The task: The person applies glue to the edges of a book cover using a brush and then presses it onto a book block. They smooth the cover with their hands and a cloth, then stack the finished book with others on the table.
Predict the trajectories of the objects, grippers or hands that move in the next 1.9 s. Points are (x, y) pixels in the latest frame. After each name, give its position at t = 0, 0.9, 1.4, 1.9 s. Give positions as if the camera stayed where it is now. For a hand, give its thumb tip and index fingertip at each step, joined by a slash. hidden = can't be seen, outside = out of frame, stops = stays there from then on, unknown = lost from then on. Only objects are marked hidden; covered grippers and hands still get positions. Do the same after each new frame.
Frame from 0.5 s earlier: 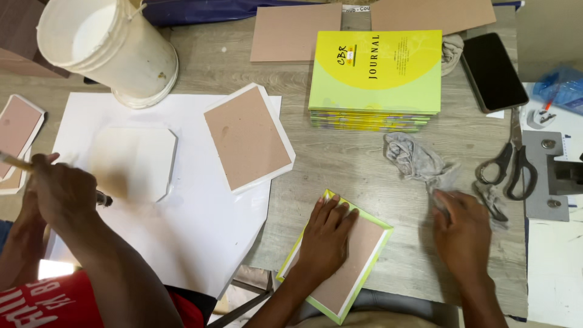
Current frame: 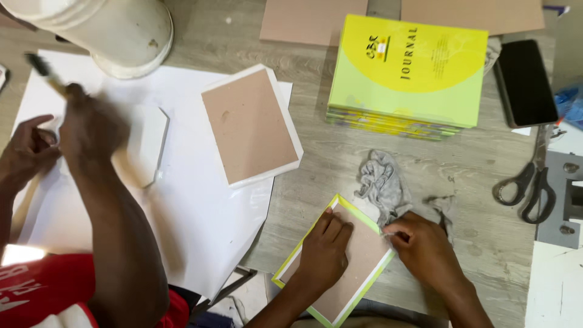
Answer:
green-edged book cover: (335, 261) (334, 269) (341, 275) (344, 285)
grey cloth rag: (390, 191) (368, 180) (440, 218) (452, 225)
left hand: (332, 241)/(350, 231) (331, 242)/(351, 234) (337, 237)/(341, 215) (349, 241)/(341, 214)
right hand: (388, 237)/(379, 234) (351, 215)/(346, 215) (446, 254)/(451, 230) (394, 268)/(387, 253)

